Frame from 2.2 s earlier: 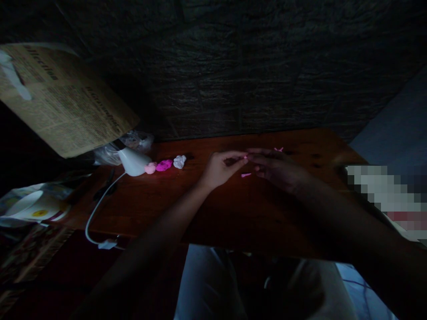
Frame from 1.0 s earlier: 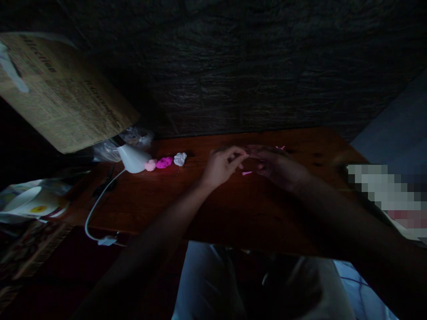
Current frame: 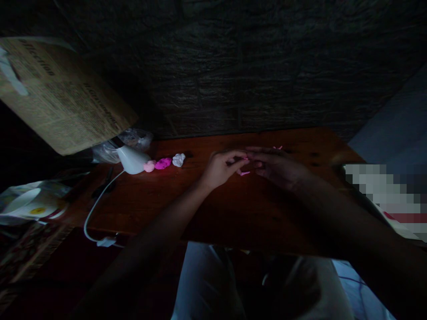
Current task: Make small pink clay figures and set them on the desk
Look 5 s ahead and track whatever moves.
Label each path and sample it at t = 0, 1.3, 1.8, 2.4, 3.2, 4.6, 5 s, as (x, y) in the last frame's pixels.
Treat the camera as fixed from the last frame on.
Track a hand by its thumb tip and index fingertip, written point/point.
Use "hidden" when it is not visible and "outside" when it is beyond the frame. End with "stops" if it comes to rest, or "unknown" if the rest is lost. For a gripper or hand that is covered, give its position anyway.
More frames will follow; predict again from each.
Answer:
small pink clay figure: (247, 159) (243, 154) (246, 151) (245, 152) hidden (250, 152) (250, 148)
small pink clay cone: (244, 173) (244, 173) (244, 173) (244, 173) (244, 173) (245, 164) (238, 154)
left hand: (249, 162)/(247, 160) (246, 158)/(245, 158) (245, 156)/(247, 154) (245, 157)/(247, 157) (243, 152)/(244, 154) (247, 167)/(250, 163) (243, 159)/(241, 147)
right hand: (246, 156)/(246, 150) (242, 155)/(241, 153) (244, 152)/(241, 153) (243, 152)/(242, 155) (243, 153)/(245, 160) (249, 148)/(250, 148) (251, 150)/(250, 144)

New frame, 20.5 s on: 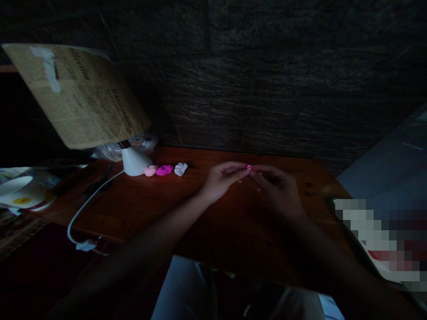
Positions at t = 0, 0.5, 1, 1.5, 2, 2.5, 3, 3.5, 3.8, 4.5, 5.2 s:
small pink clay figure: (249, 167) (250, 168) (248, 167) (247, 169) (247, 170) (248, 170) (247, 172) (246, 172) (245, 172) (243, 175) (240, 178)
left hand: (249, 173)/(248, 168) (250, 174)/(248, 168) (251, 175)/(249, 167) (250, 175)/(248, 169) (248, 175)/(247, 170) (247, 175)/(248, 169) (245, 175)/(247, 170) (246, 178)/(247, 171) (247, 178)/(246, 172) (229, 177)/(227, 170) (230, 179)/(231, 177)
right hand: (249, 173)/(248, 170) (250, 173)/(247, 170) (249, 173)/(247, 172) (249, 175)/(247, 175) (248, 176)/(246, 175) (249, 175)/(248, 173) (248, 177)/(246, 175) (247, 179)/(245, 175) (247, 178)/(245, 175) (244, 179)/(242, 177) (240, 185)/(238, 184)

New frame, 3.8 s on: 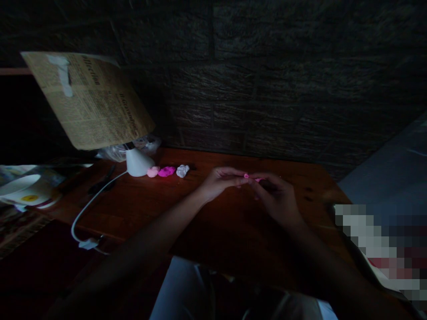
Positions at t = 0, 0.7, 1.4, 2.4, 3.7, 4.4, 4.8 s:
left hand: (247, 182)/(247, 176) (230, 180)/(229, 173) (231, 182)/(232, 180) (248, 174)/(250, 177) stops
right hand: (248, 182)/(246, 178) (245, 183)/(243, 181) (241, 188)/(239, 187) (247, 179)/(244, 181) (252, 176)/(249, 180) stops

